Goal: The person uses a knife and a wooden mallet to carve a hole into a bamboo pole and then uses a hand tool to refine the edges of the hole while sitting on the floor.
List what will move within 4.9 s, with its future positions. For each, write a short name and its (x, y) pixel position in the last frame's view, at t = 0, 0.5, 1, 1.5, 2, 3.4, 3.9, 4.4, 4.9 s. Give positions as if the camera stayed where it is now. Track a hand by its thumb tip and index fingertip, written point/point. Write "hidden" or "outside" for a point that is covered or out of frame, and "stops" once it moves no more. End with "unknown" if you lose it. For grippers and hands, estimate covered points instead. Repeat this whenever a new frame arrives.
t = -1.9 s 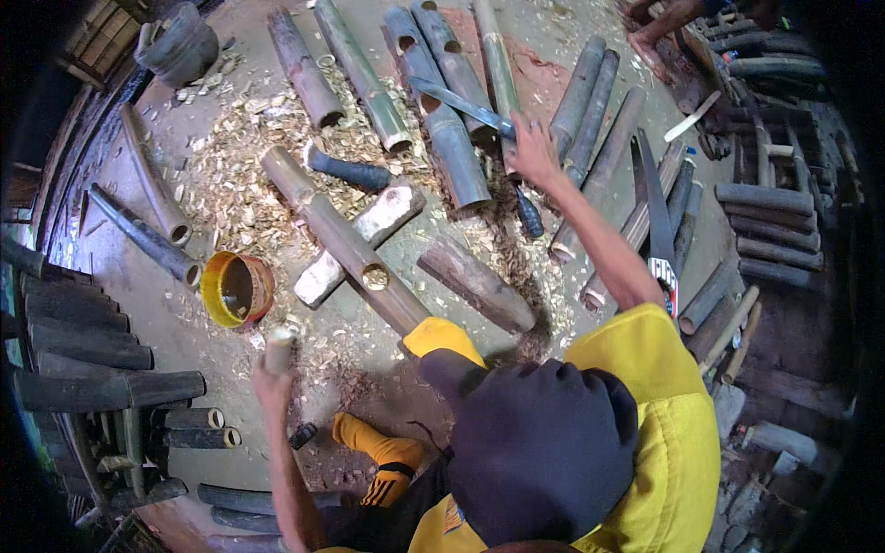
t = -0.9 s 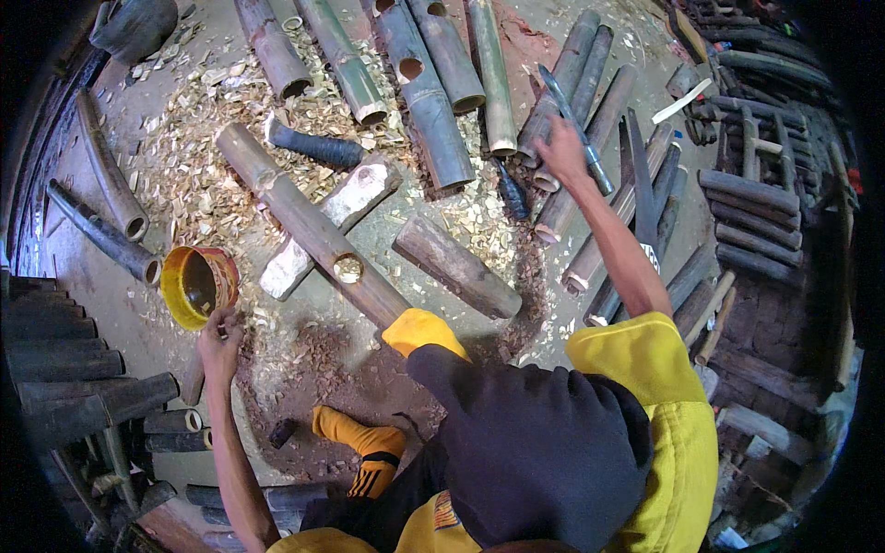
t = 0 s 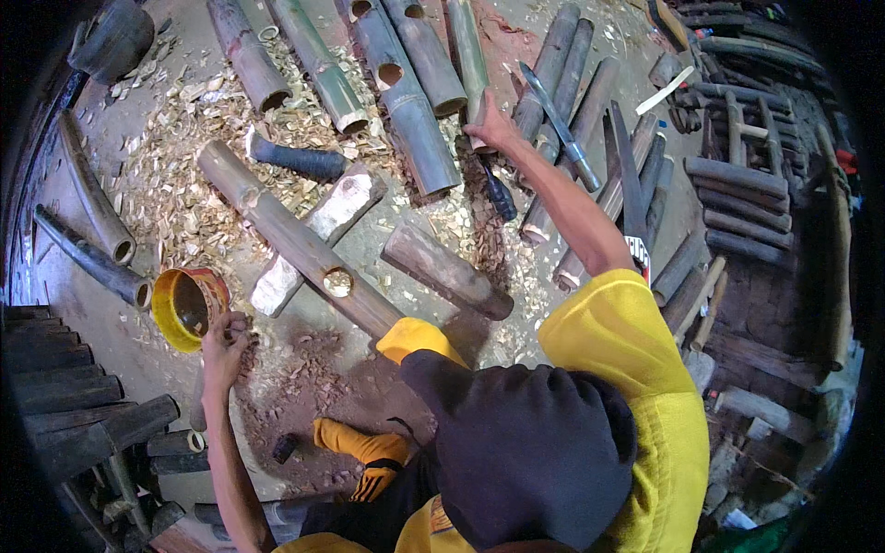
green bamboo pole: (469, 62) (623, 158) hidden outside outside (224, 422) (256, 434) (272, 527) (207, 500)
brown bamboo pole with one hole: (307, 252) (307, 252) (307, 252) (307, 252) (307, 252) (337, 272) (338, 246) (345, 255) (345, 251)
left hand: (243, 338)/(241, 321) (270, 316)/(268, 298) (261, 474)/(195, 398) outside/(242, 522) outside (267, 388)/(246, 376) (300, 388)/(254, 368) (292, 460)/(253, 417) (216, 501)/(184, 463)
right hand: (468, 123)/(487, 97) (531, 151)/(524, 151) (574, 330)/(585, 274) (523, 297)/(502, 260) (534, 204)/(511, 178) (342, 294)/(338, 254) (331, 274)/(339, 223) (346, 278)/(351, 230) (347, 271)/(350, 231)

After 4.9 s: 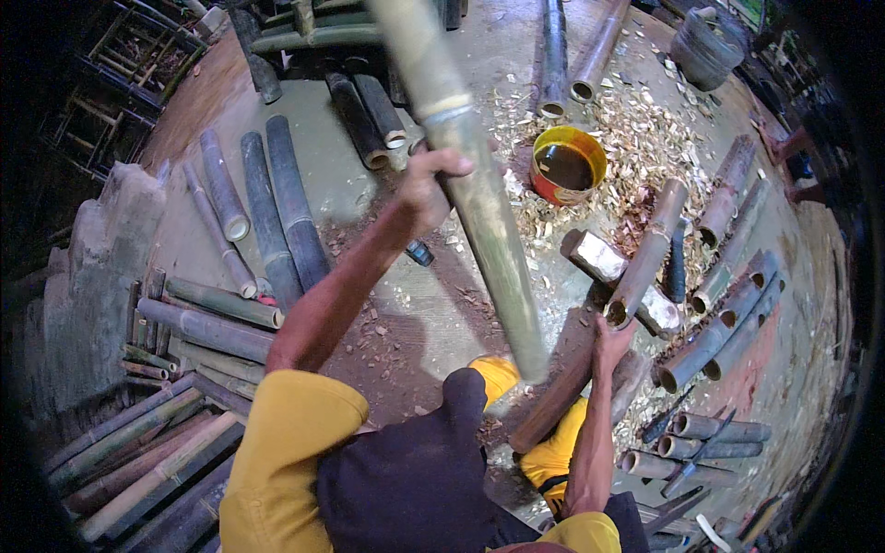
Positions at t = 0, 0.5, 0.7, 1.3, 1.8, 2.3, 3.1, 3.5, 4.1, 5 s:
green bamboo pole: (460, 152) (455, 232) (450, 266) (448, 274) (465, 280) (463, 275) (491, 295) (525, 200) (555, 263) (537, 295)
brown bamboo pole with one hole: (617, 312) (632, 316) (630, 295) (667, 259) (636, 292) (568, 288) (570, 288) (667, 210) (577, 308) (555, 330)
left hand: (465, 166)/(489, 137) (407, 204)/(445, 197) (406, 225)/(445, 220) (413, 239)/(449, 238) (442, 253)/(472, 257) (455, 267)/(479, 270) (465, 266)/(486, 263) (488, 137)/(527, 148) (582, 261)/(581, 245) (472, 350)/(489, 282)
right hand: (601, 316)/(627, 314) (608, 320)/(624, 311) (605, 308)/(637, 295) (645, 276)/(697, 232) (609, 294)/(629, 273) (569, 291)/(562, 288) (567, 318)/(584, 285) (635, 218)/(677, 190) (524, 305)/(551, 302) (515, 326)/(527, 319)

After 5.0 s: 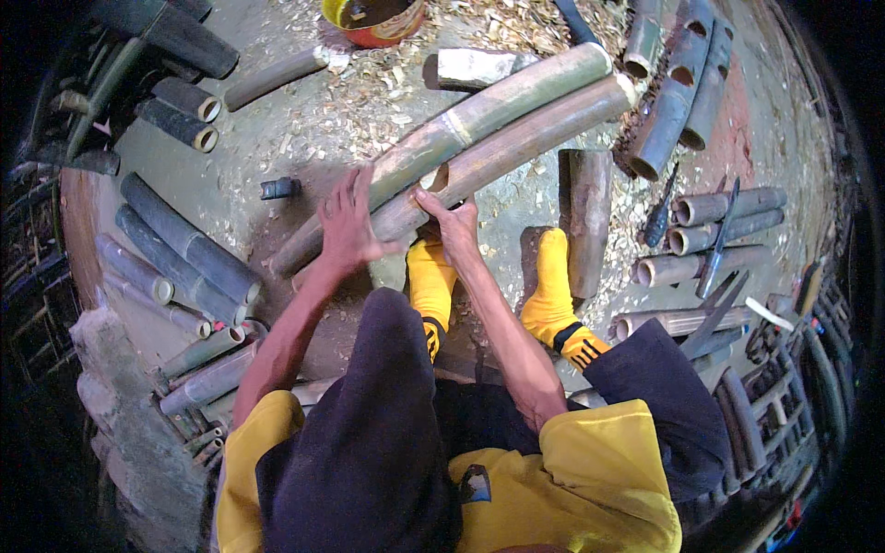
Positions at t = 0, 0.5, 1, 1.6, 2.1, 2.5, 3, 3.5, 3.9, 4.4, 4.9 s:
green bamboo pole: (429, 147) (394, 170) (424, 139) (441, 131) (440, 128) (442, 123) (439, 129) (450, 121) (458, 103) (444, 99) (396, 181)
brown bamboo pole with one hole: (449, 180) (427, 197) (445, 172) (462, 166) (470, 162) (468, 159) (445, 177) (462, 163) (465, 148) (459, 134) (428, 212)
curved carving knife with black wrapped handle: (574, 21) (574, 21) (574, 21) (574, 21) (574, 21) (574, 21) (563, 19) (661, 40) (586, 173) (472, 209) (502, 206)
left hand: (399, 243)/(365, 167) (406, 242)/(375, 168) (400, 236)/(368, 165) (383, 251)/(346, 177) (378, 253)/(344, 179) (381, 248)/(349, 176) (394, 249)/(347, 177) (381, 244)/(354, 167) (378, 227)/(353, 155) (374, 219)/(349, 155) (421, 243)/(387, 167)
right hand: (420, 194)/(434, 177) (436, 209)/(425, 150) (587, 90)/(616, 71) (587, 95)/(602, 68) (570, 94)/(594, 67) (577, 89)/(596, 63) (569, 48)/(585, 45) (639, 50)/(652, 35) (552, 160)/(563, 149) (452, 209)/(468, 172) (544, 258)/(550, 242)

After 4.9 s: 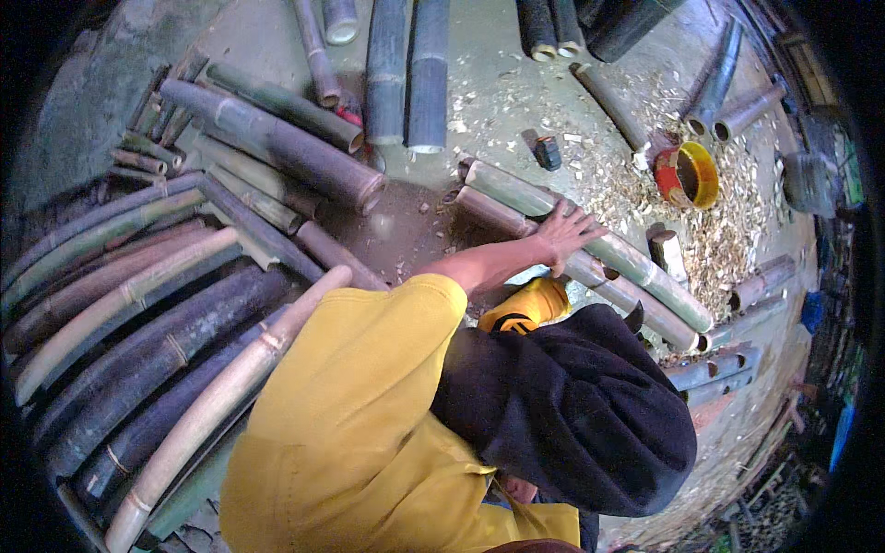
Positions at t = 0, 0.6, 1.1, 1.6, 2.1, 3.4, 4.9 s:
green bamboo pole: (597, 238) (614, 226) (637, 247) (629, 235) (619, 242) stops
brown bamboo pole with one hole: (588, 271) (599, 251) (613, 266) (609, 257) (608, 268) stops
curved carving knife with black wrapped handle: (633, 318) (630, 319) (628, 321) (637, 327) (634, 286) (671, 281) (658, 284)
left hand: (555, 275)/(605, 227) (568, 254)/(609, 211) (543, 247)/(597, 206) (547, 246)/(588, 195) (557, 263)/(607, 215) stops
right hand: (601, 360)/(605, 356) (602, 345)/(612, 340) (596, 304)/(603, 300) (609, 313)/(608, 308) (592, 291)/(610, 274) (624, 293)/(638, 276) (606, 293)/(620, 283)

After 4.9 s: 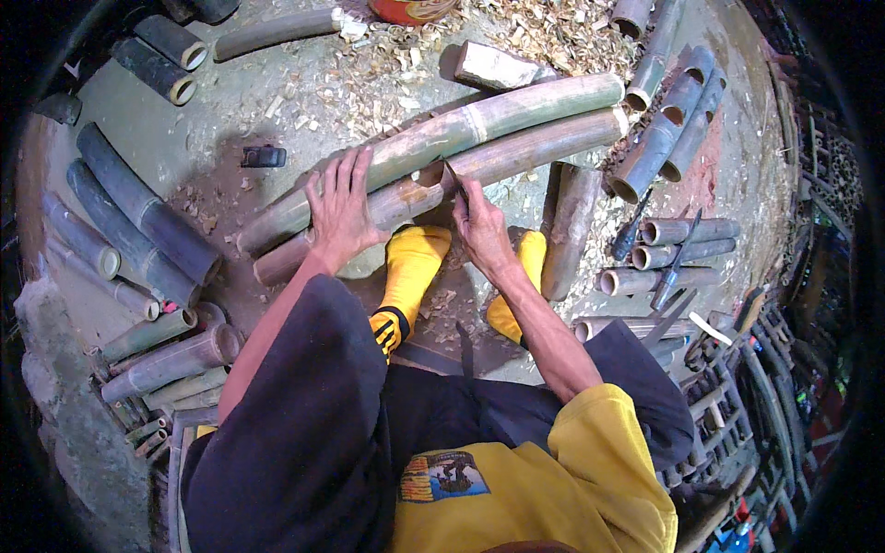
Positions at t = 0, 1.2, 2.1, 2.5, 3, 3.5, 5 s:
green bamboo pole: (429, 142) (474, 109) (466, 111) (480, 119) (483, 113) (486, 119) (282, 363)
brown bamboo pole with one hole: (437, 180) (459, 146) (457, 148) (472, 156) (466, 145) (475, 151) (381, 42)
curved carving knife with black wrapped handle: (459, 188) (643, 226) (629, 240) (623, 246) stops
blue-gray bamboo pole with two large holes: (665, 126) (665, 126) (661, 111) (710, 94) (702, 76) stops
left hand: (383, 234)/(366, 148) (363, 224)/(345, 142) (368, 227)/(342, 143) (369, 232)/(349, 146) (369, 183)/(351, 131) (371, 204)/(358, 139) unknown
right hand: (459, 204)/(461, 181) (608, 225)/(640, 214) (605, 174)/(637, 172) (701, 123)/(715, 117) unknown

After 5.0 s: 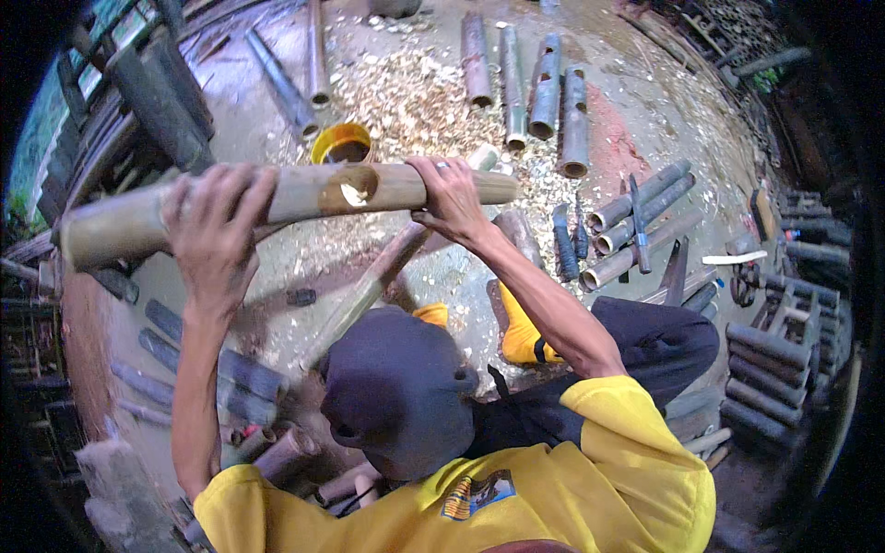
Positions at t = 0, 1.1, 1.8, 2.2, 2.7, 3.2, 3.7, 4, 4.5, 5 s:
green bamboo pole: (387, 267) (387, 267) (387, 267) (387, 267) (387, 267) (387, 267) (387, 267) (387, 267) (392, 225) (445, 89)
brown bamboo pole with one hole: (325, 189) (399, 56) (398, 80) (290, 138) (148, 301) (187, 322) (225, 311) (211, 309) (218, 274) (218, 274)
left hand: (245, 221)/(265, 175) (353, 184)/(366, 174) (369, 240)/(378, 215) (330, 295)/(321, 247) (183, 305)/(210, 273) (222, 322)/(241, 303) (266, 322)/(281, 317) (262, 334)/(259, 330) (391, 288)/(378, 266) (468, 191)/(456, 179)
right hand: (425, 208)/(416, 159) (356, 80)/(390, 18) (376, 66)/(393, 31) (228, 113)/(246, 62) (316, 165)/(314, 129) (478, 252)/(473, 233) (482, 300)/(478, 282) (457, 313)/(456, 296) (453, 322)/(453, 307) (441, 305)/(471, 268)

